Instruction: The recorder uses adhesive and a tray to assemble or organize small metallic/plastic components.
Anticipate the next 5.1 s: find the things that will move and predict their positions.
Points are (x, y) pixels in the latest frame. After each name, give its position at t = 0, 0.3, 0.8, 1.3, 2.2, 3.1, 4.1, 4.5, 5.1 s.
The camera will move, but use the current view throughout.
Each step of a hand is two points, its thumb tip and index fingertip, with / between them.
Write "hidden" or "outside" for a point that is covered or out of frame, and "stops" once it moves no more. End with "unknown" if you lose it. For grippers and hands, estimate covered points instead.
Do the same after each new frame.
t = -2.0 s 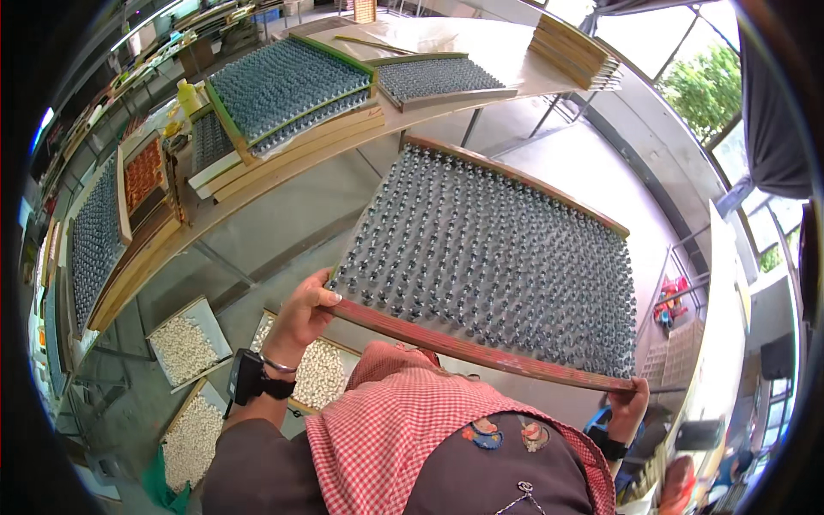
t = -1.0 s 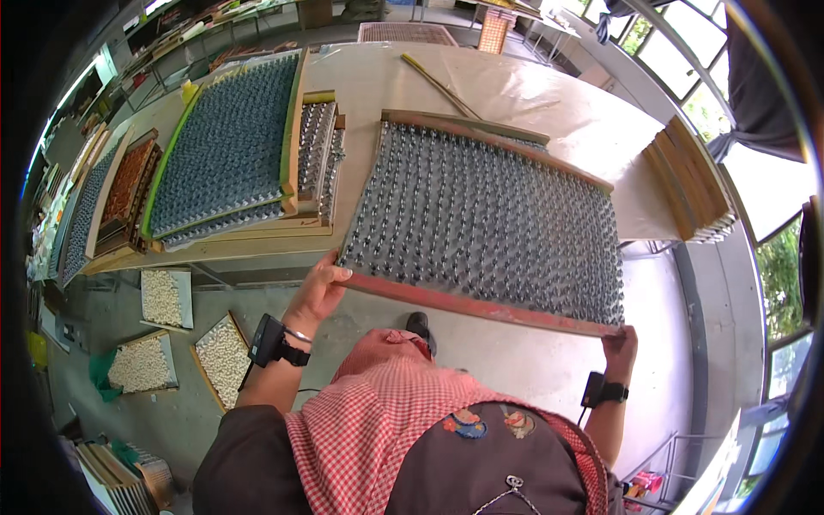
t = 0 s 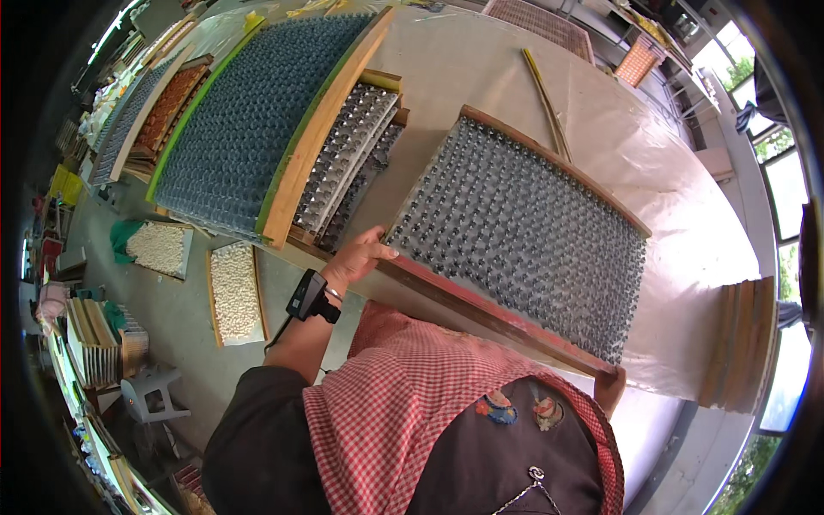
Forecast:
red-edged wooden tray of gray parts: (525, 241) (518, 247) (507, 243) (508, 240) (478, 220) stops
green-edged wooden tray: (261, 121) (261, 121) (261, 121) (261, 121) (261, 121) (280, 150) (284, 151) (284, 113) (285, 155)
batch of small blue-gray components: (257, 121) (257, 121) (257, 121) (257, 121) (257, 121) (276, 150) (278, 153) (278, 116) (278, 164)
left hand: (394, 249)/(396, 229) (391, 255)/(393, 234) (391, 262)/(394, 244) (391, 259)/(384, 236) (233, 284)/(235, 276) (198, 227)/(202, 225) (180, 207)/(185, 202) (156, 188)/(166, 174) (152, 309)/(153, 296)
right hand: (621, 369)/(618, 371) (613, 370)/(609, 367) (600, 366)/(601, 356) (599, 355)/(591, 349) (543, 219)/(537, 216) (358, 82)/(364, 95) (356, 76)/(350, 81) (375, 42)/(364, 46) (423, 83)/(410, 63)

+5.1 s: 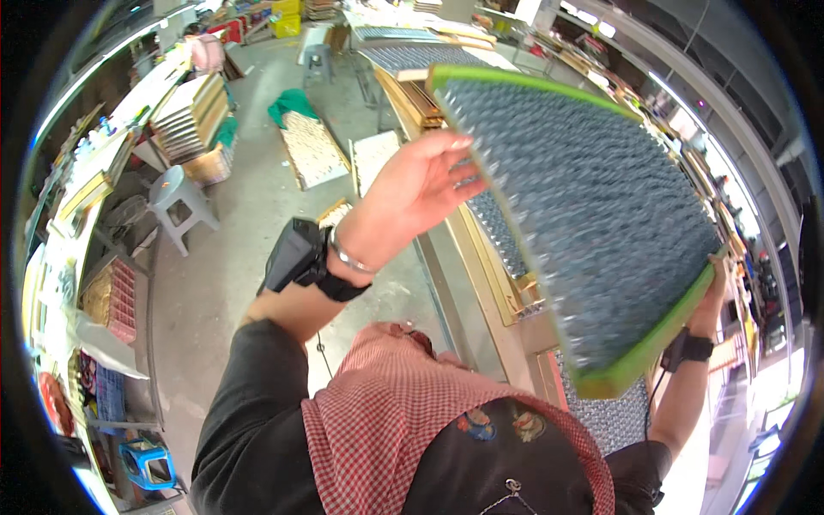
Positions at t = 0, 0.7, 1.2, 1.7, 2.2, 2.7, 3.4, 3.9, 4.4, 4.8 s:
green-edged wooden tray: (586, 216) (216, 256) (148, 283) (162, 185) (223, 117) (252, 72) (251, 52) (245, 51) (241, 42) (233, 48)
batch of small blue-gray components: (586, 216) (211, 257) (146, 282) (160, 183) (222, 115) (251, 71) (250, 51) (245, 50) (241, 42) (233, 47)
left hand: (461, 141)/(472, 138) (116, 286)/(126, 278) (85, 319)/(92, 316) (98, 212)/(105, 210) (167, 130)/(172, 131) (218, 66)/(220, 69) (225, 49)/(227, 51) (220, 50)/(221, 50) (212, 45)/(213, 47) (199, 54)/(197, 56)
right hand: (713, 261)/(709, 243) (328, 264)/(342, 253) (200, 273)/(211, 272) (206, 183)/(215, 181) (266, 112)/(273, 112) (286, 72)/(289, 69) (279, 47)/(279, 47) (271, 47)/(272, 48) (260, 38)/(262, 39) (249, 41)/(253, 43)

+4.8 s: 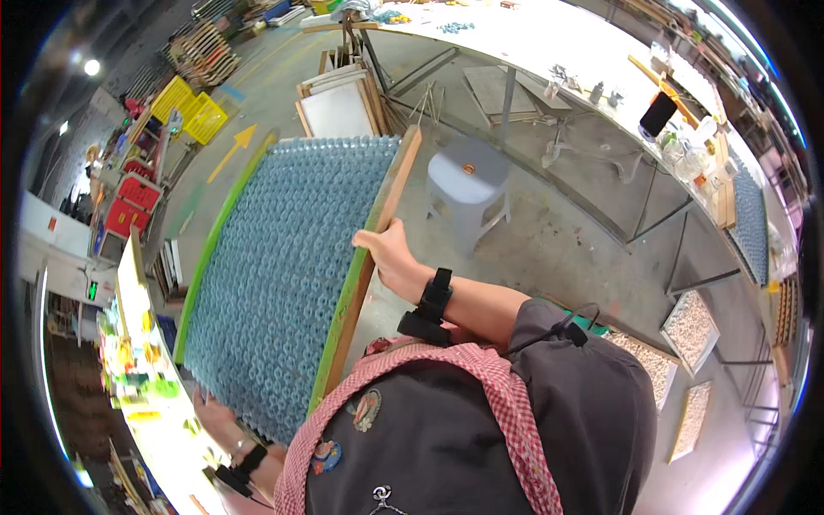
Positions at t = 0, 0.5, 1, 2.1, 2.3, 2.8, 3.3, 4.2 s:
green-edged wooden tray: (286, 277) (281, 192) (343, 104) (520, 71) (532, 72) (531, 69) (516, 65) (516, 65)
batch of small blue-gray components: (286, 277) (274, 167) (334, 74) (511, 28) (525, 30) (519, 31) (498, 29) (494, 30)
left hand: (204, 390)/(201, 385) (178, 241)/(189, 238) (235, 112)/(241, 117) outside/(455, 8) outside/(474, 5) (473, 5)/(474, 13) (460, 4)/(456, 4) (437, 29)/(443, 29)
right hand: (357, 236)/(373, 223) (329, 141)/(347, 140) (376, 58)/(392, 60) (551, 43)/(557, 48) (562, 50)/(569, 55) (554, 52)/(553, 54) (521, 39)/(535, 41) (448, 38)/(450, 27)

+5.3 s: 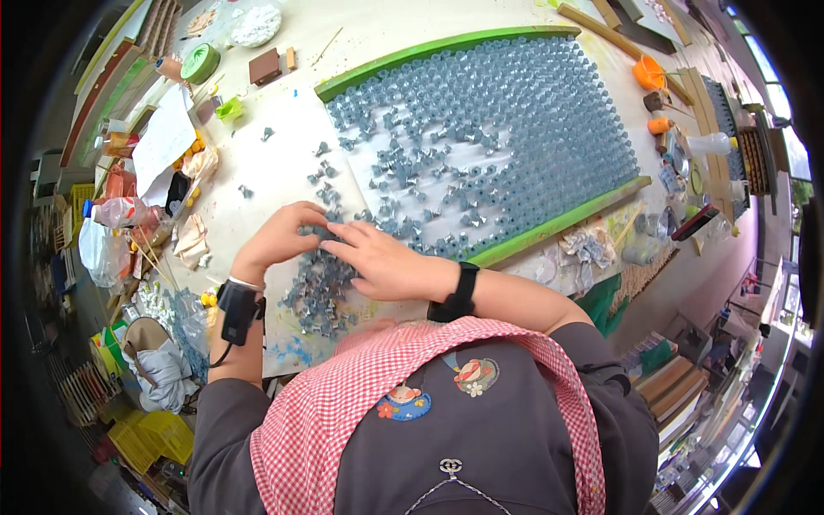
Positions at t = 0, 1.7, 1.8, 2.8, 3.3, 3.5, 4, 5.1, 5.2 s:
green-edged wooden tray: (483, 144) (483, 144) (483, 144) (495, 149) (501, 144) (502, 146) (504, 155) (523, 167) (523, 167)
batch of small blue-gray components: (470, 148) (471, 161) (473, 162) (457, 171) (458, 172) (457, 173) (467, 171) (503, 162) (508, 162)
left hand: (316, 240)/(327, 217) (446, 254)/(459, 223) (435, 259)/(448, 229) (430, 296)/(440, 285) (432, 297)/(441, 281) (429, 303)/(436, 294) (420, 311)/(428, 303) (585, 213)/(601, 170) (579, 213)/(598, 171)
right hand: (361, 277)/(330, 242) (444, 240)/(449, 198) (435, 245)/(437, 204) (444, 244)/(441, 210) (375, 263)/(350, 235) (438, 244)/(432, 211) (559, 215)/(590, 203) (602, 202)/(617, 164) (594, 210)/(610, 169)

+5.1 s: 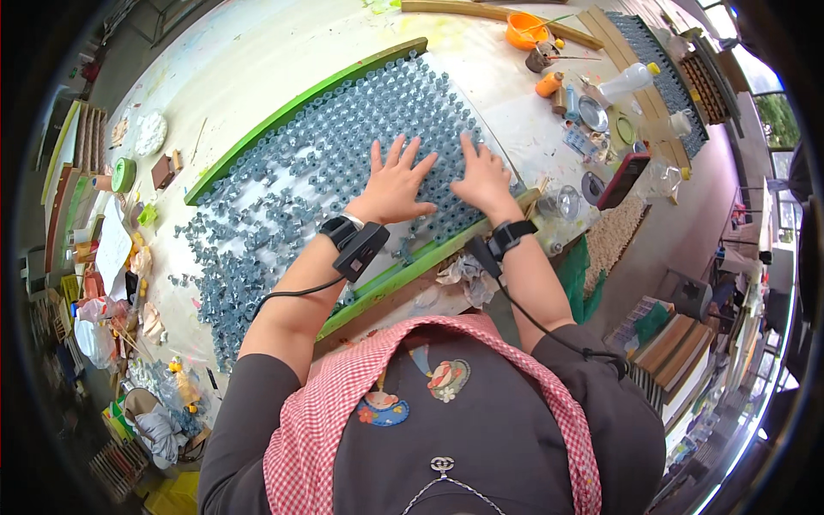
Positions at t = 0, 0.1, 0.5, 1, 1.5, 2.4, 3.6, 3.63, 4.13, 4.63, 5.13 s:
batch of small blue-gray components: (348, 187) (350, 186) (341, 182) (338, 198) (317, 206) (318, 206) (320, 188) (317, 184) (321, 172) (299, 211) (320, 186)
left hand: (429, 206)/(432, 157) (425, 208)/(431, 159) (373, 228)/(389, 192) (331, 269)/(336, 251) (339, 269)/(328, 233) (428, 205)/(426, 170) (345, 201)/(341, 186) (373, 177)/(372, 163) (394, 156)/(401, 129) (308, 220)/(316, 188) (463, 150)/(475, 118)
right hand: (459, 186)/(466, 139) (449, 197)/(455, 149) (422, 214)/(416, 172) (379, 241)/(354, 203) (449, 145)/(472, 101) (473, 122)/(496, 106) (477, 125)/(495, 117) (476, 125)/(494, 117) (481, 128)/(497, 120) (483, 120)/(494, 119) (504, 113)/(494, 116)

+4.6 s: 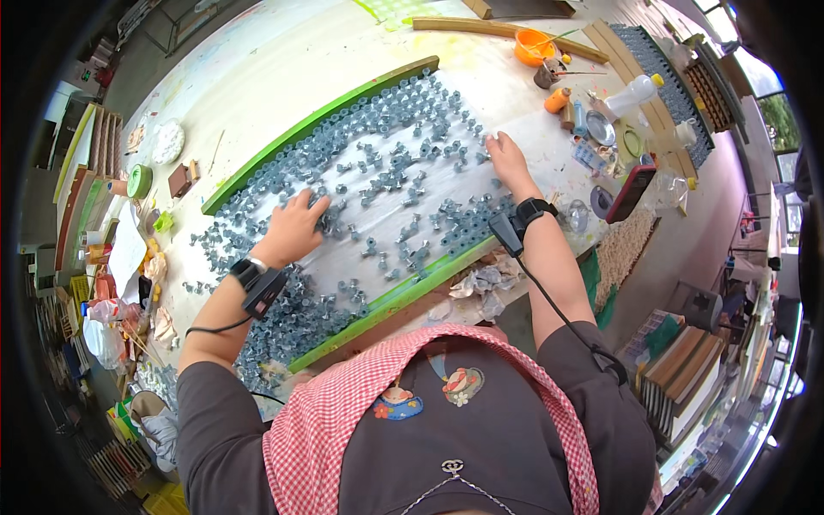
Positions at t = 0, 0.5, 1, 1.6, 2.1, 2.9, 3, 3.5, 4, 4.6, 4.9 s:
batch of small blue-gray components: (309, 225) (334, 200) (331, 200) (301, 246) (301, 250) (312, 188) (313, 188) (313, 203) (312, 209) (291, 258) (285, 267)
left hand: (318, 234)/(326, 203) (469, 166)/(480, 135) (448, 153)/(454, 145) (286, 231)/(278, 220) (313, 152)/(300, 150) (434, 111)/(432, 101) (436, 118)/(434, 107) (413, 135)/(413, 107) (406, 136)/(403, 113) (310, 203)/(312, 184) (260, 236)/(257, 216)
right hand: (489, 136)/(499, 135) (509, 128)/(500, 131) (506, 132)/(503, 133) (502, 134)/(502, 133) (498, 135)/(500, 134) (482, 144)/(500, 139) (487, 140)/(504, 139) (524, 129)/(512, 134) (458, 122)/(464, 102) stops

